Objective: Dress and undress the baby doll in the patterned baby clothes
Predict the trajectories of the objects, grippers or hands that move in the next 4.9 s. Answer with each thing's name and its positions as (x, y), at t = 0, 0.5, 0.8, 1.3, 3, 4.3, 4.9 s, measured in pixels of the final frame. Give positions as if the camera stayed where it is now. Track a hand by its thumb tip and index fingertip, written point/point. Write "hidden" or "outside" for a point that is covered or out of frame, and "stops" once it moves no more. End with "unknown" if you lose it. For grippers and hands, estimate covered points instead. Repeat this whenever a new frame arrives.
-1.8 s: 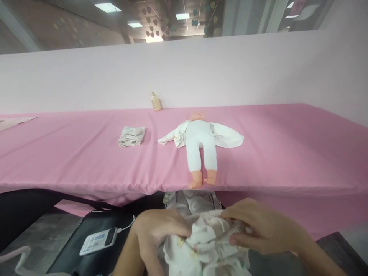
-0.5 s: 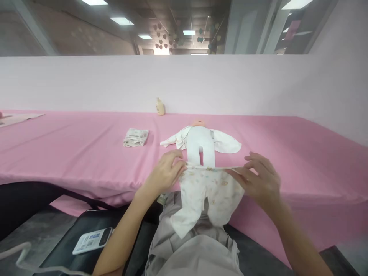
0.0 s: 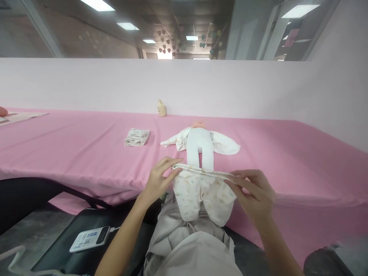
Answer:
patterned baby pants: (204, 192) (205, 191) (201, 186) (197, 178) (128, 155) stops
patterned baby shirt: (221, 143) (221, 143) (221, 143) (221, 143) (221, 143) (217, 142) (185, 142)
left hand: (180, 170)/(184, 163) (185, 177)/(180, 174) (185, 167)/(179, 165) (195, 186)/(171, 165) (123, 154)/(111, 149) (181, 140)/(180, 134) (171, 141)/(171, 137)
right hand: (231, 179)/(230, 179) (229, 177)/(235, 181) (224, 166)/(229, 163) (207, 164)/(209, 161) (226, 214)/(219, 204) (183, 135)/(185, 131) (197, 129)/(196, 122)

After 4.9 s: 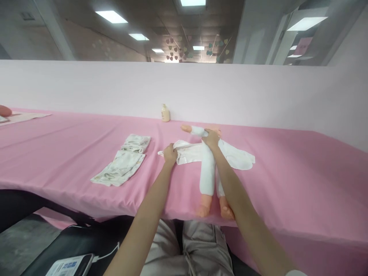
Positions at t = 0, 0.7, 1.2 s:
patterned baby shirt: (190, 153) (229, 155) (239, 157)
left hand: (174, 150)/(175, 145) (207, 158)/(199, 143) (209, 156)/(198, 143)
right hand: (205, 138)/(204, 130) (196, 142)/(198, 138) (223, 146)/(220, 141)

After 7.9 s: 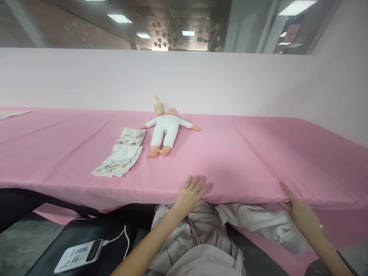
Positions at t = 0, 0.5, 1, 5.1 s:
patterned baby shirt: (265, 222) (291, 242) hidden (262, 272)
left hand: (206, 200)/(212, 184) (204, 197)/(211, 186) (204, 195)/(210, 184) (244, 269)/(246, 220)

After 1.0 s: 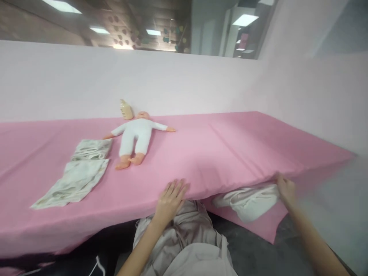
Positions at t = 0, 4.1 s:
left hand: (183, 196)/(189, 184) (217, 260)/(217, 212)

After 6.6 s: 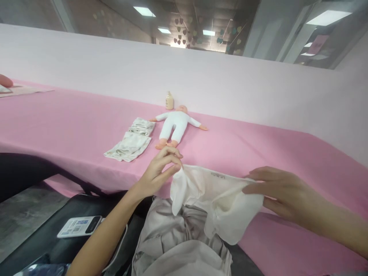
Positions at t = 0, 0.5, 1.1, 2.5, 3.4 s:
patterned baby shirt: (216, 201) (215, 243) (200, 207) (199, 192) (203, 184)
left hand: (177, 165)/(180, 171) (191, 223)/(199, 225) (198, 193)/(191, 192) (210, 165)/(207, 164) (201, 161)/(198, 162)
right hand: (257, 190)/(243, 195) (254, 238)/(256, 243) (265, 199)/(236, 215) (215, 164)/(229, 173) (206, 183)/(208, 177)

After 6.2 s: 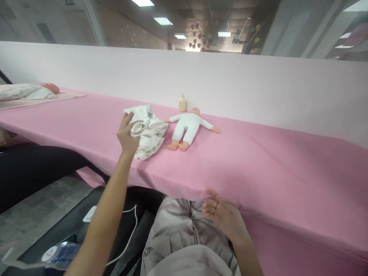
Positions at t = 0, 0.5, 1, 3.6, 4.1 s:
patterned baby shirt: (146, 128) (148, 145) stops
white printed baby top: (158, 127) (158, 127) (158, 127) (281, 176) (260, 137)
folded printed baby garment: hidden hidden hidden (272, 191) (275, 175)
left hand: (140, 134)/(142, 128) (137, 146)/(145, 138) (153, 139)/(147, 132) unknown
right hand: (218, 199)/(208, 194) (217, 199)/(211, 199) (203, 216)/(194, 216) (286, 190)/(283, 183) (279, 122)/(280, 119)

